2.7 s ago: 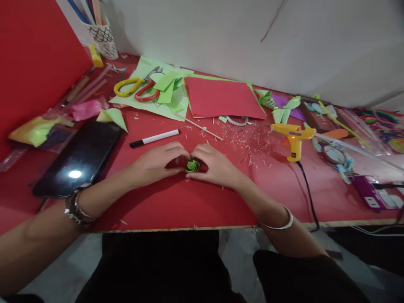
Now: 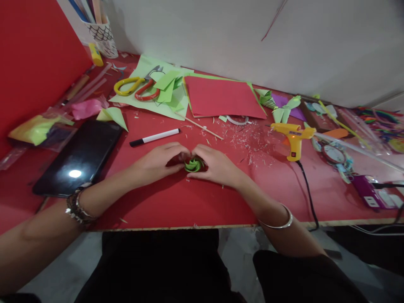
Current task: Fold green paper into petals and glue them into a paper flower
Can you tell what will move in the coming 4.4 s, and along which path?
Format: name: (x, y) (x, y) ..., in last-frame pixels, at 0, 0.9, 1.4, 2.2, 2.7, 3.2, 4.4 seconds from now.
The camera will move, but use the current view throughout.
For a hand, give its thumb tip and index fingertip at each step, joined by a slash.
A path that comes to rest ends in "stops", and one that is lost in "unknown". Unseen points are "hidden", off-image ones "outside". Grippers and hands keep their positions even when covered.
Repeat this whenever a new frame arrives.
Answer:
green folded paper flower: (193, 165) (191, 164) (189, 163) (189, 164) (189, 163) (189, 164) (189, 158)
left hand: (186, 165)/(188, 161) (190, 168)/(189, 156) (188, 172)/(190, 158) (185, 167)/(189, 158) (185, 167)/(189, 159) (185, 167)/(190, 158) (184, 165)/(179, 161)
right hand: (187, 176)/(192, 163) (190, 177)/(185, 155) (189, 174)/(186, 159) (190, 173)/(187, 160) (192, 172)/(189, 161) (189, 175)/(187, 158) (194, 164)/(188, 150)

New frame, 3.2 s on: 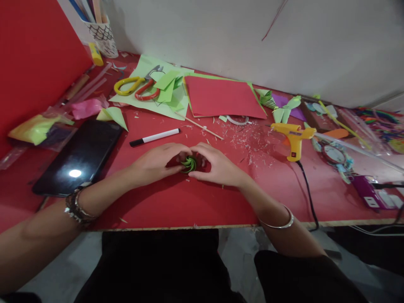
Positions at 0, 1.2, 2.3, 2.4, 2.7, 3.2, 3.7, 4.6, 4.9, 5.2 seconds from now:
green folded paper flower: (189, 164) (189, 158) (188, 152) (188, 150) (186, 146) (187, 146) (185, 144) stops
yellow hot glue gun: (294, 136) (294, 136) (294, 136) (294, 136) (294, 136) (294, 136) (295, 131) (224, 149) stops
left hand: (185, 167)/(190, 158) (184, 165)/(179, 160) (182, 158)/(182, 158) (182, 156)/(180, 156) (180, 153)/(178, 155) (181, 153)/(179, 155) (180, 150)/(178, 153) stops
right hand: (190, 175)/(188, 158) (194, 164)/(189, 149) (201, 153)/(196, 141) (211, 144)/(206, 137) (246, 146)/(244, 148) (288, 157)/(299, 157) (285, 143)/(288, 142) (223, 160)/(226, 162) stops

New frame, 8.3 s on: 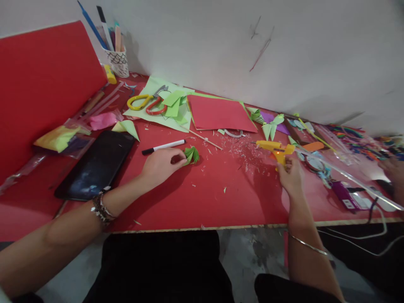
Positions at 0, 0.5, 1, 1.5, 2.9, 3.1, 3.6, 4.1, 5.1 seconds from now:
right hand: (277, 163)/(282, 158) (274, 169)/(284, 170) (204, 159)/(197, 161) (202, 158)/(198, 159) (198, 161)/(196, 162) (196, 163)/(194, 164) (195, 163)/(194, 166) (194, 164)/(195, 166) (198, 159)/(198, 161)

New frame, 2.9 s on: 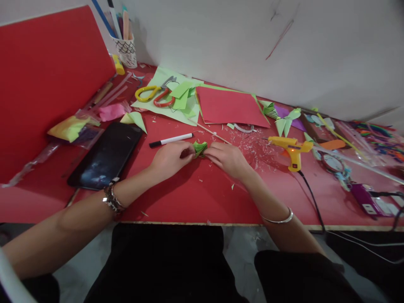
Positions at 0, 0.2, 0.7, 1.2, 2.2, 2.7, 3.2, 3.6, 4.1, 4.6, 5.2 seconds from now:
left hand: (192, 156)/(194, 157) (193, 155)/(194, 158) (195, 157)/(194, 158) (196, 158)/(194, 159) (194, 157)/(194, 158) (194, 155)/(196, 157) (194, 155)/(196, 158) (194, 155)/(197, 158) (196, 157)/(196, 157) (189, 154)/(193, 151) (192, 155)/(194, 137)
right hand: (206, 156)/(203, 156) (204, 157)/(201, 158) (203, 158)/(202, 160) (202, 158)/(202, 160) (206, 153)/(206, 156) (202, 153)/(204, 156) (201, 153)/(201, 155) (200, 152)/(201, 154) (201, 153)/(200, 153) (202, 160)/(199, 136) (201, 160)/(199, 142)

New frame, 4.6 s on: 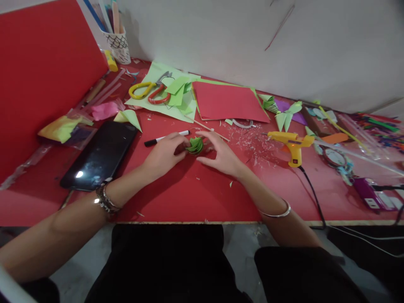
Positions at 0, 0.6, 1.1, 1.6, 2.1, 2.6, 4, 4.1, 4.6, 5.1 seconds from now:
green folded paper flower: (195, 146) (196, 148) (197, 153) (195, 152) (197, 148) (199, 144) (194, 138) (196, 138) (204, 143) (202, 143)
left hand: (185, 152)/(190, 148) (188, 153)/(190, 135) (180, 148)/(191, 140) (187, 152)/(191, 150) (189, 150)/(190, 149) (194, 151)/(194, 135) (189, 146)/(189, 146) (191, 147)/(190, 146) (192, 149)/(195, 151) (188, 144)/(192, 145)
right hand: (198, 158)/(195, 134) (198, 158)/(196, 140) (201, 161)/(197, 138) (209, 154)/(202, 156) (202, 155)/(201, 155) (203, 149)/(202, 151) (220, 139)/(217, 133) (217, 141)/(215, 130) (206, 156)/(212, 128) (203, 157)/(202, 132)

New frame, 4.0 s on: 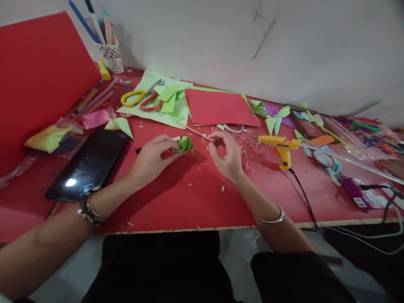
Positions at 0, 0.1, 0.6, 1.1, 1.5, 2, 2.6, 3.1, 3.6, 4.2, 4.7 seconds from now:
green folded paper flower: (186, 145) (188, 145) (195, 149) (193, 149) (193, 151) (193, 154) (194, 152) (194, 153) (193, 153) (188, 161) (189, 162)
left hand: (181, 153)/(181, 152) (182, 153)/(181, 153) (183, 156)/(186, 157) (180, 151)/(184, 152) (180, 153)/(184, 154) (180, 153)/(184, 156) (184, 157)/(186, 156) (184, 157)/(185, 158) (183, 156)/(184, 157) (171, 162)/(183, 149) (183, 165)/(188, 151)
right hand: (211, 145)/(207, 140) (208, 147)/(206, 137) (197, 162)/(201, 135) (194, 163)/(192, 139) (194, 163)/(190, 142) (194, 163)/(191, 139) (194, 165)/(191, 145) (193, 169)/(192, 144) (195, 176)/(191, 138) (196, 175)/(189, 147) (191, 173)/(186, 153)

